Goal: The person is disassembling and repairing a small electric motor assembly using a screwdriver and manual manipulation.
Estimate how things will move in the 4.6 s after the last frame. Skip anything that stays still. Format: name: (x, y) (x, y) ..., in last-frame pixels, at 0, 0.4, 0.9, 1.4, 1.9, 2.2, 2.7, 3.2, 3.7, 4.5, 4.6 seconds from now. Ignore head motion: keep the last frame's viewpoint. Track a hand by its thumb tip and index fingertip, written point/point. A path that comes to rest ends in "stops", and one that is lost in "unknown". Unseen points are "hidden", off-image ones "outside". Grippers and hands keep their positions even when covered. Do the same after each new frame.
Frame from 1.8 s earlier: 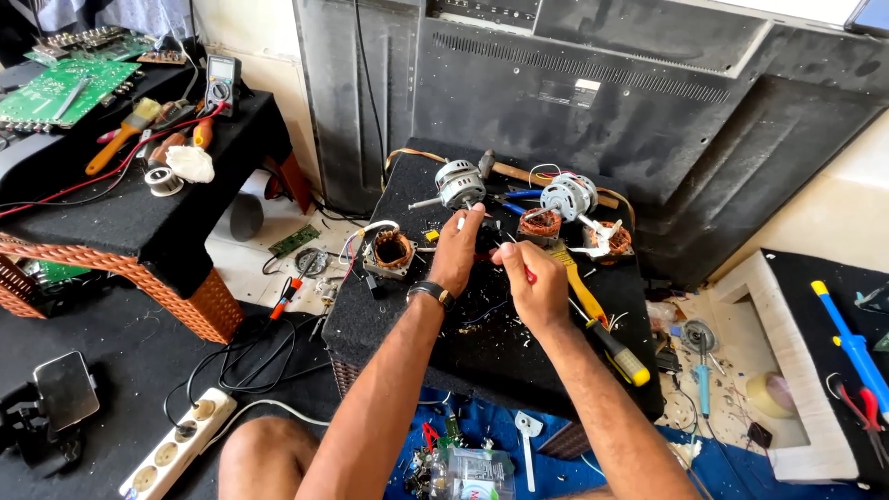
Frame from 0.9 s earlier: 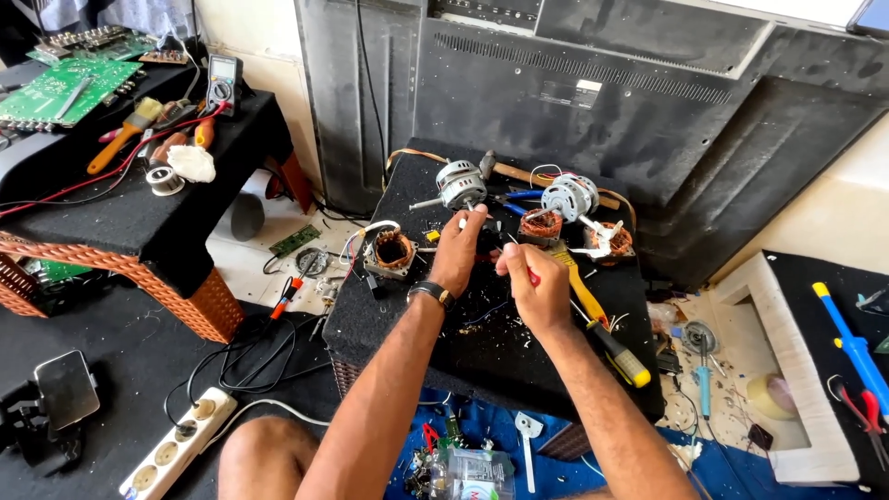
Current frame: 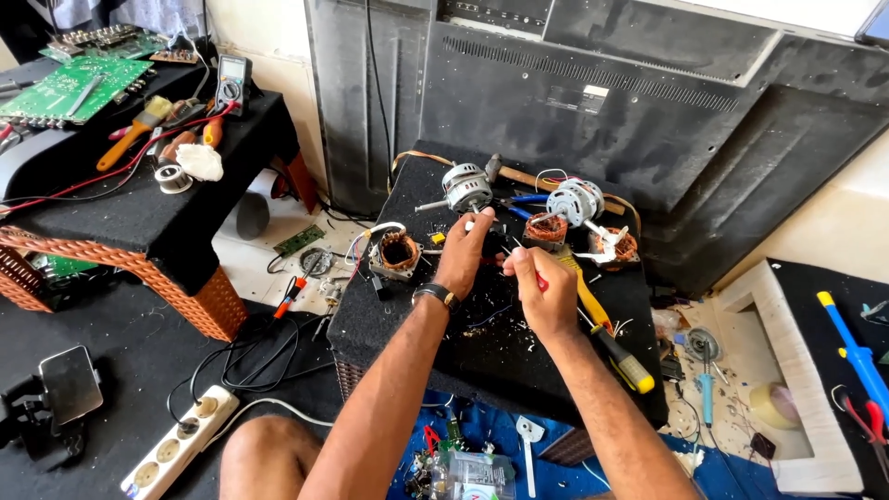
left hand: (491, 207)/(493, 225) (493, 209)/(495, 225) (472, 204)/(494, 216) (469, 203)/(496, 219) (464, 201)/(501, 221) (465, 201)/(504, 220) (468, 201)/(505, 216) (468, 201)/(508, 217) (471, 209)/(506, 213) (465, 211)/(495, 219) (462, 210)/(489, 220)
right hand: (522, 248)/(509, 274) (525, 248)/(509, 280) (513, 251)/(514, 251) (506, 257)/(506, 253) (509, 257)/(509, 253) (510, 257)/(512, 251) (509, 255)/(515, 258) (514, 253)/(513, 261) (514, 252)/(508, 265) stops

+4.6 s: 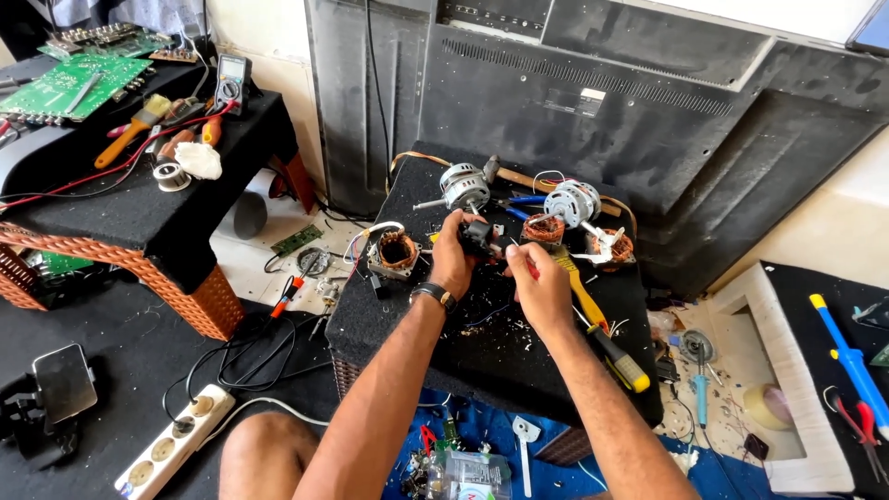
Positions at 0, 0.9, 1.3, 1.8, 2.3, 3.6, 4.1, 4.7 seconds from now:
small black motor part: (478, 237) (497, 247) stops
left hand: (458, 210)/(485, 220) (496, 227)/(491, 214) (500, 222)/(497, 220) stops
right hand: (508, 252)/(505, 268) (514, 252)/(509, 255) (519, 252)/(515, 250) (515, 259)/(517, 251) (508, 261)/(518, 248) (520, 254)/(521, 253) stops

